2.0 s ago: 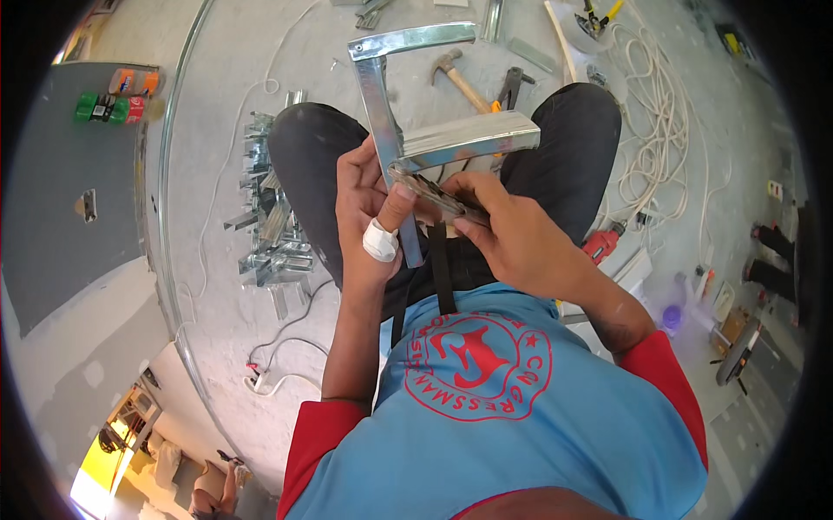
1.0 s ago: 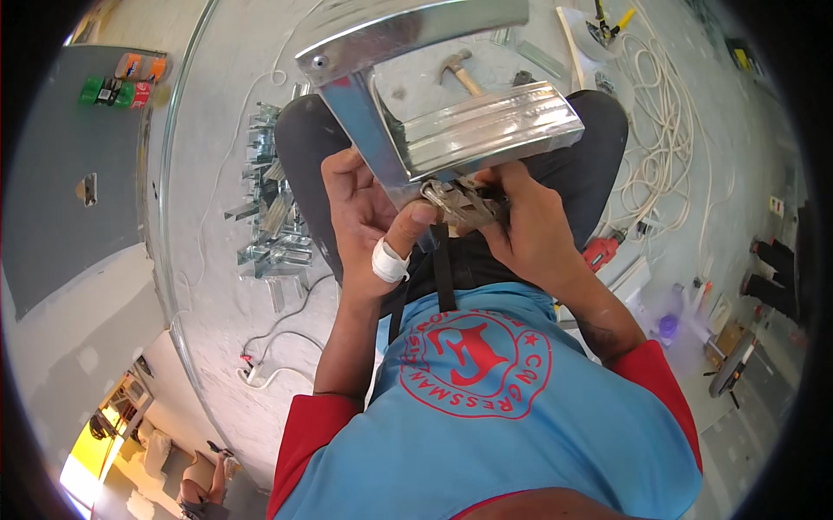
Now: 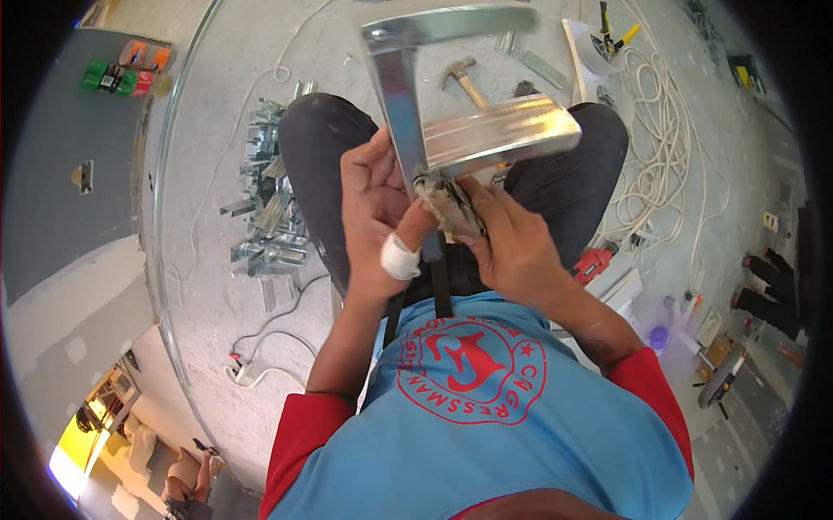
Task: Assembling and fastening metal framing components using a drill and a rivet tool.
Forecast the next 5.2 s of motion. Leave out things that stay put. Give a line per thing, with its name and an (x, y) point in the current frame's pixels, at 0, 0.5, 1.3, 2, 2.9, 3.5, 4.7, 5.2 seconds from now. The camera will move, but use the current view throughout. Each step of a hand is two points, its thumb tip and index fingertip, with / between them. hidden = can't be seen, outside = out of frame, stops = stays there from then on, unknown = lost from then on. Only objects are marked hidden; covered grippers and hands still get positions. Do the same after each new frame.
F-shaped galvanized metal frame assembly: (409, 134) (398, 133) (384, 133) (457, 181) (484, 176) (549, 181) (559, 168) (588, 148)
metal locking C-clamp pliers: (452, 208) (454, 207) (450, 208) (471, 287) (495, 272) (500, 242) (519, 192) (473, 147)
left hand: (442, 201)/(395, 131) (436, 194)/(396, 127) (426, 183)/(376, 131) (461, 232)/(452, 196) (512, 289)/(461, 193) (501, 280)/(497, 229) (501, 231)/(517, 179) (515, 176)/(489, 171)
right hand: (459, 233)/(462, 183) (455, 227)/(460, 178) (456, 240)/(461, 174) (488, 248)/(498, 214) (501, 236)/(520, 222) (538, 221)/(553, 219) (570, 195)/(576, 175) (609, 166)/(596, 161)

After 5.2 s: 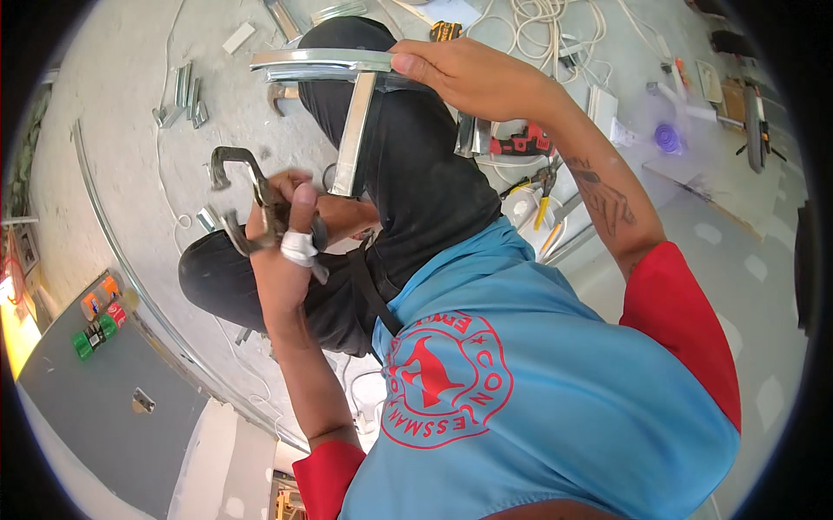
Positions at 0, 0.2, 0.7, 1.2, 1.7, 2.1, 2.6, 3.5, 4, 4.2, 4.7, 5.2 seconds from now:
F-shaped galvanized metal frame assembly: (371, 65) (359, 72) (368, 78) (374, 80) (369, 80) (367, 79) (371, 85) (365, 88) (365, 86) (370, 84) (369, 82) (364, 87)
metal locking C-clamp pliers: (264, 208) (318, 175) (387, 180) (369, 180) (286, 159) (303, 171) (328, 169) (286, 161) (304, 173) (297, 172) (284, 160) (289, 177)
left hand: (317, 185)/(304, 198) (370, 168)/(345, 167) (374, 180)/(370, 160) (371, 183)/(360, 162) (318, 167)/(302, 167) (354, 156)/(335, 136) (365, 169)/(349, 155) (289, 170)/(283, 132) (368, 199)/(315, 138) (358, 212)/(299, 133) (350, 206)/(275, 122) (349, 209)/(271, 133)
right hand: (401, 60)/(400, 60) (389, 72)/(393, 71) (380, 91)/(387, 80) (359, 123)/(385, 71) (356, 121)/(389, 73) (352, 115)/(390, 68) (348, 113)/(392, 77) (346, 110)/(394, 71) (348, 104)/(394, 68) (350, 102)/(393, 68) (345, 118)/(393, 69) (353, 107)/(393, 73)

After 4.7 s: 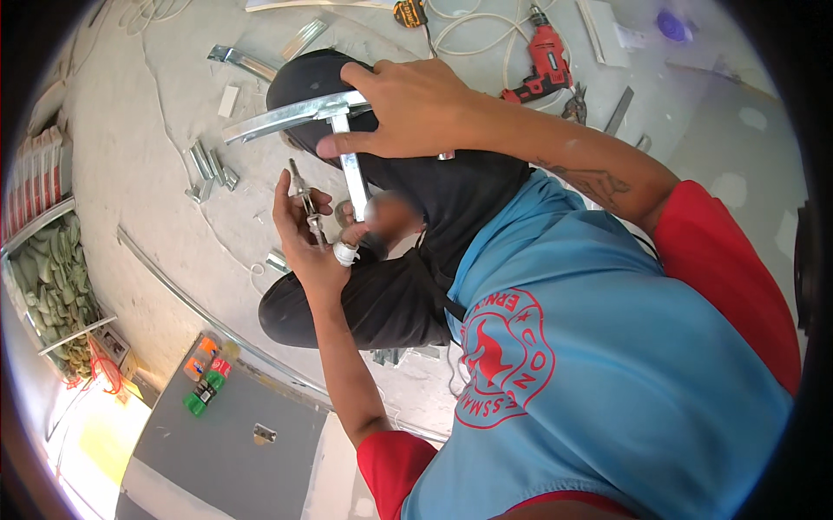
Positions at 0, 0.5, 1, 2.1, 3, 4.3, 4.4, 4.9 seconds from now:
metal locking C-clamp pliers: (306, 204) (317, 215) (294, 192) (301, 169) (310, 182) (318, 148) stops
left hand: (381, 220)/(285, 175) (382, 222)/(286, 186) (308, 208)/(296, 193) (309, 180)/(287, 197) (309, 207)/(315, 172) (293, 203)/(305, 158) (292, 198)/(300, 157) (305, 173)/(297, 169)

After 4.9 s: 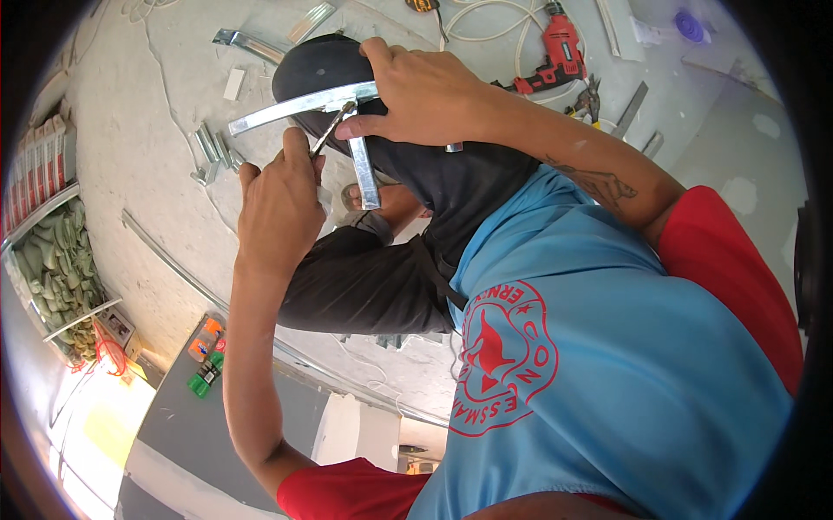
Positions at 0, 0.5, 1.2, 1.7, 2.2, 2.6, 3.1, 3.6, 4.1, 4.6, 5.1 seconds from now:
F-shaped galvanized metal frame assembly: (358, 94) (358, 95) (324, 101) (251, 213) (257, 164) (262, 158) (294, 161) (311, 148) (268, 167) (220, 182) (225, 184)
metal locking C-clamp pliers: (325, 138) (323, 145) (288, 165) (236, 246) (248, 194) (241, 188) (272, 186) (309, 170) (282, 180) (231, 198) (235, 198)
red electric drill: (560, 53) (560, 53) (560, 53) (560, 53) (577, 20) outside outside (226, 41) (279, 113) (305, 101) (300, 98)
left hand: (311, 161)/(302, 157) (326, 153)/(296, 157) (300, 165)/(272, 176) (229, 249)/(227, 253) (229, 203)/(230, 205) (236, 205)/(240, 199) (268, 210)/(273, 205) (306, 184)/(308, 182) (290, 204)/(281, 198) (251, 219)/(223, 209) (253, 218)/(228, 209)
right hand: (350, 127)/(382, 55) (351, 128)/(383, 53) (361, 66)/outside (488, 58)/(494, 74) (528, 70)/(518, 84) (463, 98)/(461, 112) (639, 12)/outside (233, 28)/(237, 3) (289, 115)/(292, 76) (317, 102)/(318, 67) (309, 97)/(314, 63)

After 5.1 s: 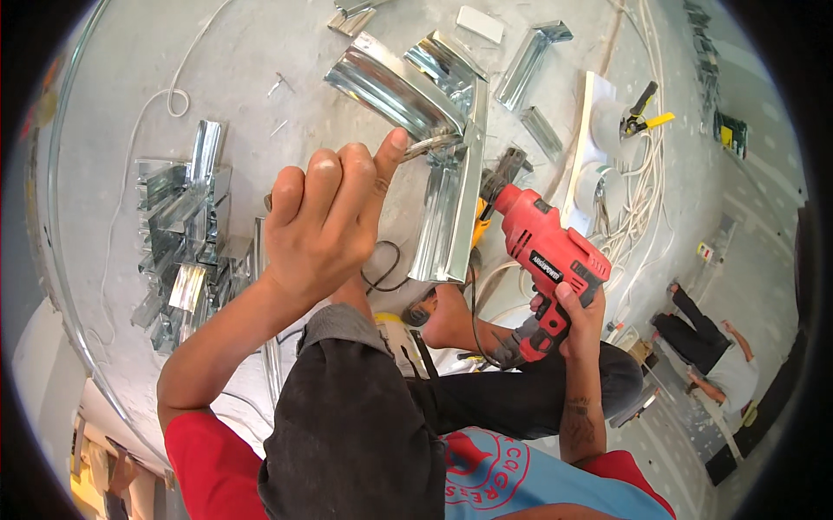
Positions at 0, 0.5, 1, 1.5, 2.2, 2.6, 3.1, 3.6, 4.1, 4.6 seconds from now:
F-shaped galvanized metal frame assembly: (458, 130) (463, 140) (380, 167) (394, 170) (393, 170) (392, 169) (391, 169) (390, 167) (397, 177) (408, 184)
metal locking C-clamp pliers: (419, 147) (415, 157) (338, 170) (364, 165) (366, 165) (367, 163) (366, 166) (364, 163) (371, 170) (384, 175)
red electric drill: (547, 247) (546, 247) (545, 238) (485, 216) (461, 207) (448, 200) (443, 200) (432, 208) (459, 216) (557, 295)
left hand: (355, 171)/(392, 126) (340, 180)/(393, 127) (330, 171)/(324, 165) (339, 157)/(334, 161) (340, 157)/(335, 162) (342, 157)/(340, 159) (343, 157)/(341, 159) (344, 157)/(341, 158) (346, 158)/(340, 162) (351, 151)/(349, 153)
right hand: (561, 282)/(569, 249) (563, 278)/(571, 243) (558, 285)/(577, 249) (495, 258)/(519, 207) (477, 246)/(493, 189) (486, 231)/(479, 170) (495, 231)/(472, 169) (504, 202)/(449, 181) (526, 214)/(472, 212) (589, 302)/(568, 282)

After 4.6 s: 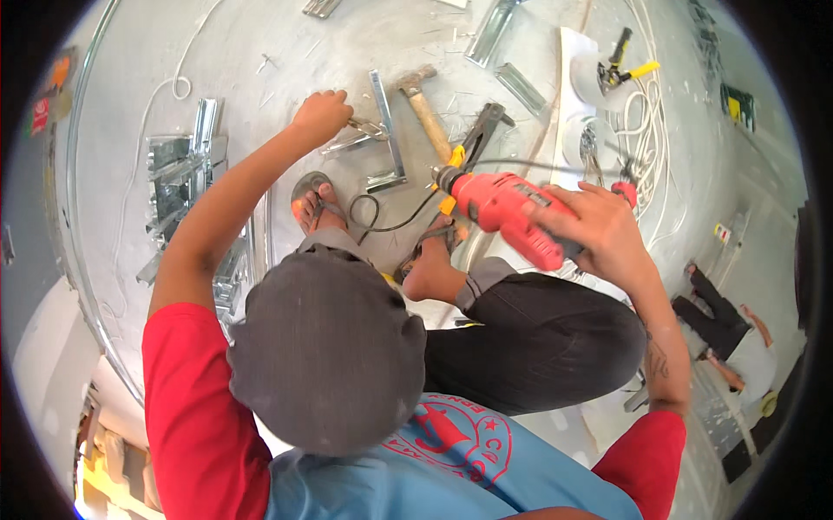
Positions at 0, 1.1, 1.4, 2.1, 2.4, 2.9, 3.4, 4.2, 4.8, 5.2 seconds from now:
metal locking C-clamp pliers: (361, 127) (328, 114) stops
red electric drill: (514, 212) (544, 290) (547, 299) (547, 299) (547, 299) (547, 299) hidden hidden hidden hidden
yellow-handled rivet gun: (471, 146) (471, 146) (471, 146) (471, 146) (471, 146) (458, 146) (496, 152) (529, 246) (523, 226) (509, 183)
small silver rivet: hidden hidden hidden hidden hidden hidden (661, 132) (686, 343) (663, 279) (604, 87)
left hand: (337, 114)/(336, 115) (308, 110)/(316, 104) (328, 114)/(338, 90) (344, 102)/(338, 85) (404, 131)/(401, 119) (438, 178)/(428, 165) (475, 179)/(458, 167) (534, 266)/(525, 238) (531, 258)/(518, 227) (409, 117)/(476, 179)
right hand: (568, 237)/(534, 206) (515, 308)/(505, 296) (512, 311)/(502, 297) (567, 166)/(567, 167) (588, 130)/(587, 126) (586, 126)/(587, 128) (652, 136)/(658, 135) (705, 355)/(706, 345) (682, 284)/(686, 267) (553, 269)/(523, 291)

